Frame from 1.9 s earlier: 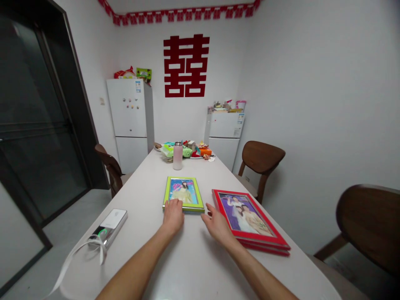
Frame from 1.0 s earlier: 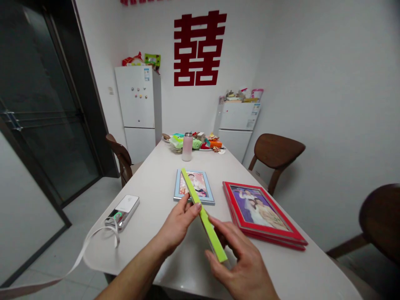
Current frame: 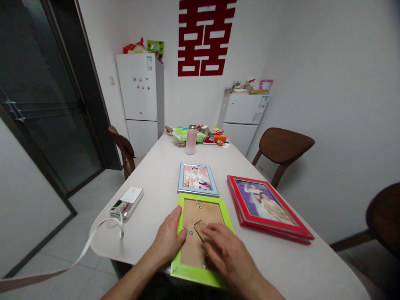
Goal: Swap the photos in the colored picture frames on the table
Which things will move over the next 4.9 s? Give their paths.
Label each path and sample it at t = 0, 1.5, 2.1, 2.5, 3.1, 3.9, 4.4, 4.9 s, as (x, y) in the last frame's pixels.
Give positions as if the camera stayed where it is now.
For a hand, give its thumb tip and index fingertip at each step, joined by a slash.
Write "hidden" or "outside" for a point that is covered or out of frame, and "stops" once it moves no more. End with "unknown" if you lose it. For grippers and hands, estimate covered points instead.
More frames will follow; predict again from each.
lime green picture frame: (202, 234) hidden (205, 238) (203, 237) (204, 235) (207, 237) (212, 236) (222, 236)
green frame's brown backing board with stand: (202, 234) (204, 237) (205, 237) (203, 236) (204, 234) (158, 221) (160, 219) (157, 212)
right hand: (209, 244)/(198, 232) (202, 207)/(198, 207) (198, 206)/(193, 204) (211, 269)/(199, 255) (211, 244)/(203, 230) (228, 233)/(228, 220) (240, 233)/(236, 214) (243, 227)/(244, 206)

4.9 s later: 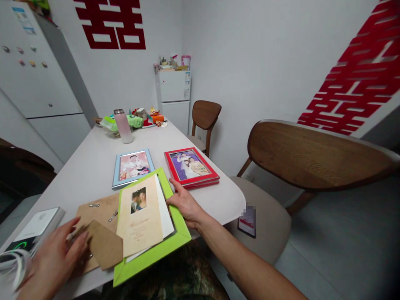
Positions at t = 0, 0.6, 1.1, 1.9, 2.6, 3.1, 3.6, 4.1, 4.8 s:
lime green picture frame: (147, 219) (149, 216) (146, 217) (130, 223) (81, 227) (81, 227) (81, 227) (81, 227) (130, 224)
photo of woman in yellow dress with cream paper insert: (143, 217) (132, 205) (107, 223) (110, 229) (101, 226) (111, 226) (124, 238) (128, 234) (154, 214)
left hand: (90, 231)/(85, 223) (139, 224)/(136, 198) (85, 244)/(82, 228) (81, 256)/(83, 235) (83, 241)/(91, 227) (74, 245)/(90, 221) (103, 258)/(117, 237) unknown
right hand: (164, 200)/(170, 179) (159, 200)/(162, 177) (170, 201)/(168, 190) (164, 205)/(166, 193) (128, 220)/(127, 204) (129, 209)/(121, 210) unknown

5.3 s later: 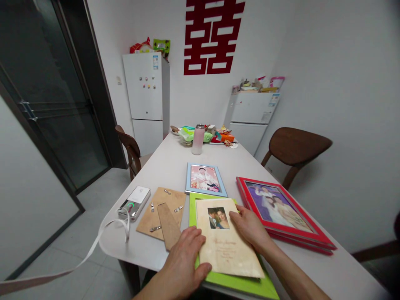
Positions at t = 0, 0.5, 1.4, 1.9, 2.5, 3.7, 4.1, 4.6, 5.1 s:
green frame's brown backing board with stand: (163, 213) (163, 213) (161, 220) (164, 223) (217, 241) (228, 234) stops
left hand: (209, 269)/(209, 241) (215, 262)/(211, 239) (156, 248)/(162, 225) (157, 239)/(157, 218) (204, 262)/(194, 225) (225, 292)/(214, 243) (223, 293)/(213, 246) (225, 292)/(213, 247) (226, 292)/(214, 254)
right hand: (230, 211)/(224, 204) (227, 213)/(234, 215) (166, 245)/(172, 222) (175, 231)/(177, 208) (230, 249)/(221, 228) (236, 230)/(232, 229) (236, 250)/(225, 241) (236, 274)/(220, 265) (212, 234)/(202, 230)

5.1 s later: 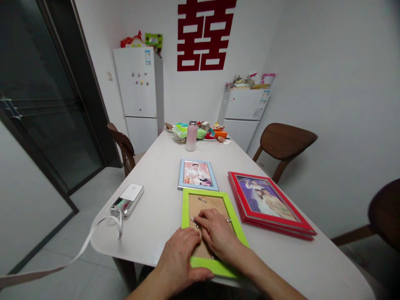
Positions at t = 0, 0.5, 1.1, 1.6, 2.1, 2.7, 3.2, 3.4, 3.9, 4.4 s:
lime green picture frame: (211, 227) (210, 227) (209, 226) (212, 230) (211, 226) (213, 226) (249, 224) (282, 214) (278, 188) (266, 191)
green frame's brown backing board with stand: (211, 227) (210, 226) (208, 227) (212, 228) (210, 225) (213, 225) (242, 219) (270, 213) hidden hidden
photo of woman in yellow dress with cream paper insert: hidden hidden hidden hidden hidden hidden hidden hidden (279, 187) (266, 190)
left hand: (215, 280)/(204, 245) (213, 281)/(202, 249) (210, 281)/(198, 258) (220, 296)/(207, 258) (216, 280)/(214, 255) (215, 279)/(214, 256) (250, 272)/(241, 271) (284, 273)/(264, 234) (270, 205)/(253, 184) (246, 200)/(242, 189)
right hand: (203, 227)/(194, 223) (200, 222)/(195, 220) (204, 195)/(204, 196) (216, 199)/(213, 203) (223, 256)/(211, 253) (243, 241)/(233, 229) (230, 232)/(217, 232) (254, 223)/(241, 216) (297, 193)/(293, 184) (286, 191)/(286, 189)

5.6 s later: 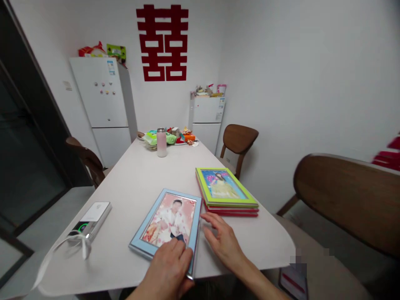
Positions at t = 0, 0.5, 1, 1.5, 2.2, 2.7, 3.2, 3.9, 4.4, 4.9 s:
light blue picture frame: (170, 225) (163, 210) (171, 222) (173, 224) stops
blue frame's brown backing board with stand: hidden (170, 212) (173, 221) (171, 224) stops
left hand: (188, 276)/(192, 256) (151, 226)/(144, 208) (152, 249)/(148, 233) (152, 245)/(151, 226) (150, 240)/(149, 219) stops
right hand: (205, 226)/(199, 216) (189, 228)/(184, 215) (187, 237)/(183, 227) (188, 232)/(183, 224) (175, 218)/(172, 219) (157, 222)/(157, 225) (172, 250)/(167, 253) (170, 201)/(169, 204) (169, 201)/(169, 204) (169, 203)/(165, 201)

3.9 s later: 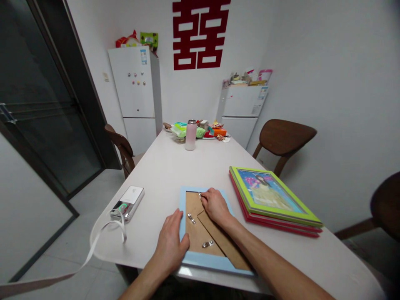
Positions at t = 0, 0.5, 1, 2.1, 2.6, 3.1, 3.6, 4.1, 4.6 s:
light blue picture frame: (209, 225) (207, 224) (207, 225) (226, 227) (223, 223) (221, 227) (225, 226) (221, 226) (217, 228)
blue frame's brown backing board with stand: (209, 224) (207, 222) (207, 224) hidden hidden hidden (162, 219) stops
pink portrait photo with cream paper insert: hidden hidden hidden (244, 218) (244, 218) (237, 226) (228, 226) (214, 212) (179, 220)
right hand: (202, 196)/(201, 199) (201, 196)/(200, 199) (202, 199)/(197, 196) (225, 219)/(222, 210) (240, 233)/(243, 220) (248, 228)/(243, 209) (249, 219)/(247, 199) (242, 219)/(243, 201) (242, 229)/(240, 216)

